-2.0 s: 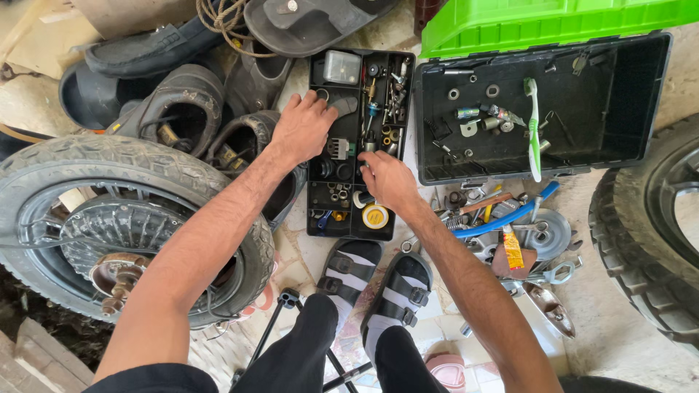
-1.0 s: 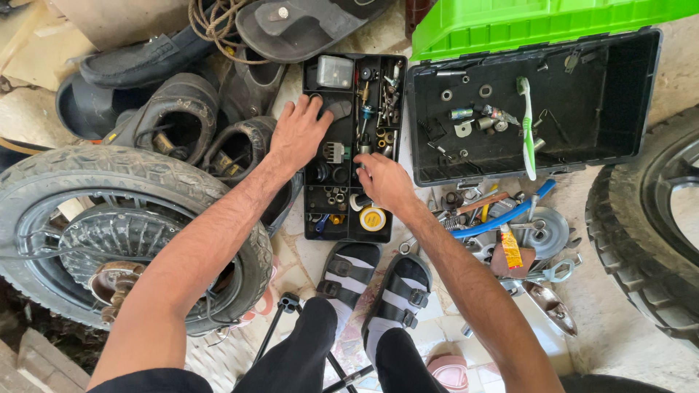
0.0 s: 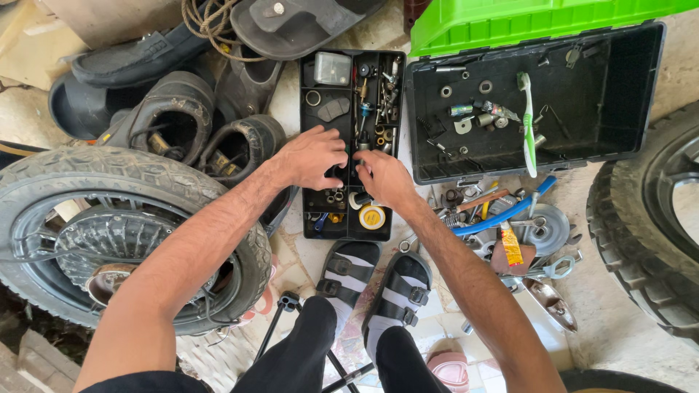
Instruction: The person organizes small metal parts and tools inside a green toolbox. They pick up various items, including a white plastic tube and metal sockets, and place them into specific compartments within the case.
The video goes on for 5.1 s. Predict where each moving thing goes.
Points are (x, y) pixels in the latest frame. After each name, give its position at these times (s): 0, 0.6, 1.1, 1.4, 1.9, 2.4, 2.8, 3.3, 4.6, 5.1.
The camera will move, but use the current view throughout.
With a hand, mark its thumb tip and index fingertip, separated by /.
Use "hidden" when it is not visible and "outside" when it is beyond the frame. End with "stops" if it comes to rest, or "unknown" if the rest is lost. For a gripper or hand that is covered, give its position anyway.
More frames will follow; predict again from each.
green and white toothbrush: (528, 124) (528, 124) (528, 124) (549, 91) (552, 105) (618, 152) outside outside outside outside
short metal socket: (446, 92) (446, 92) (446, 92) (455, 89) (472, 83) (565, 107) (676, 211) hidden hidden outside
left hand: (336, 187)/(334, 168) (343, 171)/(338, 159) (440, 127)/(442, 118) (455, 84)/(461, 77) (467, 88)/(472, 77) (558, 123)/(572, 102) (659, 229)/(689, 198) unknown
right hand: (360, 168)/(357, 158) (372, 159)/(369, 146) (501, 114)/(502, 99) (519, 122)/(534, 94) (537, 120)/(554, 95) (600, 162)/(624, 132) (696, 252)/outside outside outside outside

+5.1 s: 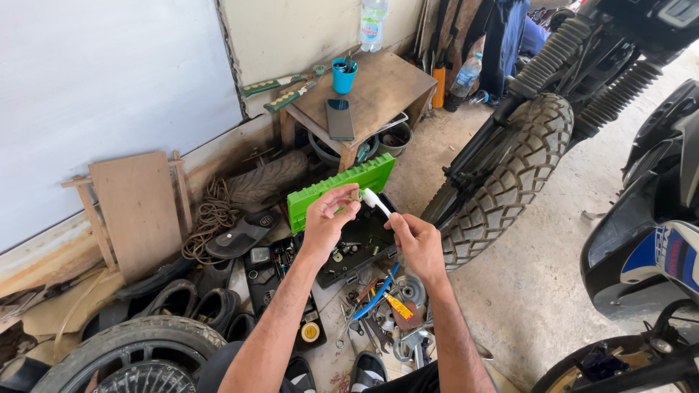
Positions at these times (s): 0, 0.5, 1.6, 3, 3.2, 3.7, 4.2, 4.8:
short metal socket: (356, 194) (354, 201) (351, 219) (344, 202) stops
left hand: (358, 207)/(357, 188) (356, 212)/(355, 193) (349, 204)/(341, 234) (347, 208)/(346, 191) (346, 209)/(340, 189) (349, 211)/(338, 187) (350, 210)/(338, 189) (351, 210)/(343, 193)
right hand: (394, 215)/(389, 230) (389, 220)/(390, 226) (387, 223)/(384, 216) (387, 213)/(371, 229) (378, 218)/(372, 227) (380, 219)/(380, 223) stops

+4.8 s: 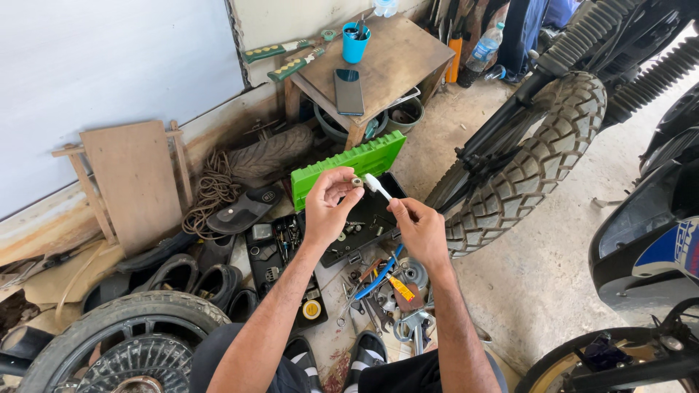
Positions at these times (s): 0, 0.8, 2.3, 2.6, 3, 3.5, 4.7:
left hand: (360, 191)/(353, 173) (354, 191)/(354, 182) (359, 198)/(358, 186) (366, 205)/(356, 181) (365, 203)/(351, 177) (355, 192)/(355, 182) (348, 187)/(353, 185)

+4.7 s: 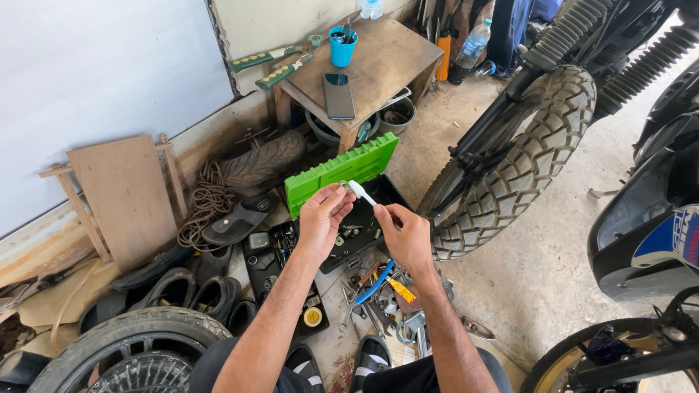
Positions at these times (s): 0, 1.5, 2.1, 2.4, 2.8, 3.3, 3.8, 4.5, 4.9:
green and white toothbrush: (379, 207) (382, 211) (393, 217) (388, 210) (389, 212) (390, 214) (384, 221) stops
short metal socket: (346, 187) (350, 192) (349, 197) (348, 195) (349, 195) (350, 195) (353, 195) (352, 198) (350, 201)
right hand: (377, 207)/(381, 211) (378, 211)/(381, 206) (382, 219)/(387, 210) (378, 208)/(381, 197) (377, 209)/(379, 201) (380, 208)/(382, 200) (374, 216)/(374, 210) stops

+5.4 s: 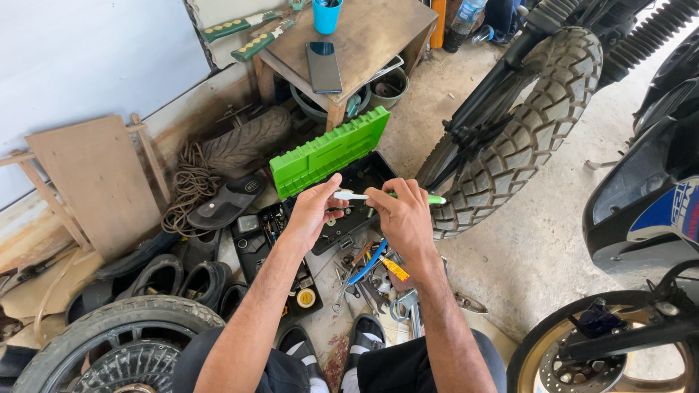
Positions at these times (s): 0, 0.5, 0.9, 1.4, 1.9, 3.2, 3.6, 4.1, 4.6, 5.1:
green and white toothbrush: (387, 196) (385, 197) (383, 200) (366, 199) (350, 205) (295, 278) (281, 287) (304, 239) (338, 217) (339, 220)
short metal socket: (337, 194) (333, 200) (334, 189) (352, 197) (338, 203) hidden hidden hidden hidden hidden
left hand: (334, 179)/(342, 191) (338, 182)/(326, 201) (331, 177)/(335, 195) (346, 193)/(353, 191) (334, 205)/(330, 191) (285, 235)/(277, 228) (276, 241)/(268, 236) (284, 243)/(277, 239) (295, 245)/(288, 241) (295, 245)/(288, 240)
right hand: (371, 202)/(368, 192) (368, 206)/(363, 201) (369, 199)/(370, 187) (355, 204)/(358, 188) (341, 215)/(338, 204) (288, 288)/(293, 284) (276, 295)/(278, 290) (301, 246)/(303, 242) (332, 218)/(333, 209) (330, 222)/(332, 218)

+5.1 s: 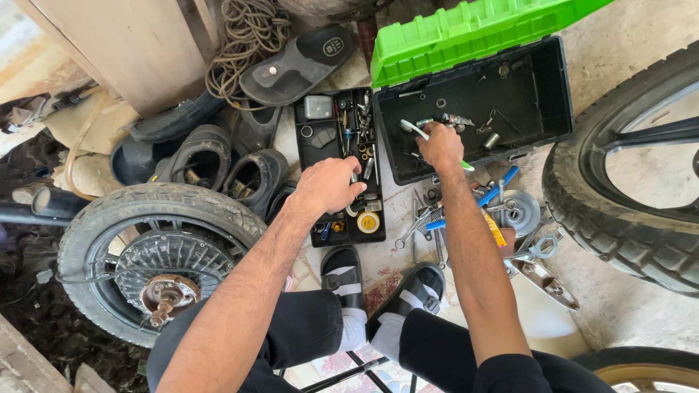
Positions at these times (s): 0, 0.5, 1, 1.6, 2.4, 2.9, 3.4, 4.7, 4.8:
green and white toothbrush: (433, 142) (421, 144) (423, 131) (360, 150) (325, 136) (334, 157) (322, 141) (327, 172) (326, 173)
small square metal plate with a hole: hidden hidden (410, 153) (305, 171) hidden hidden hidden hidden hidden
left hand: (362, 187)/(354, 172) (350, 182)/(342, 166) (349, 179)/(343, 162) (338, 176)/(337, 146) (290, 157)/(285, 128) (288, 151)/(286, 127) (286, 154)/(282, 132) (292, 162)/(280, 141) (290, 162)/(280, 141)
right hand: (418, 140)/(424, 133) (413, 146)/(417, 134) (416, 144)/(413, 139) (344, 156)/(341, 153) (310, 162)/(322, 162) (298, 167)/(316, 151) (310, 162)/(316, 158) (314, 177)/(318, 171) (313, 178)/(318, 172)

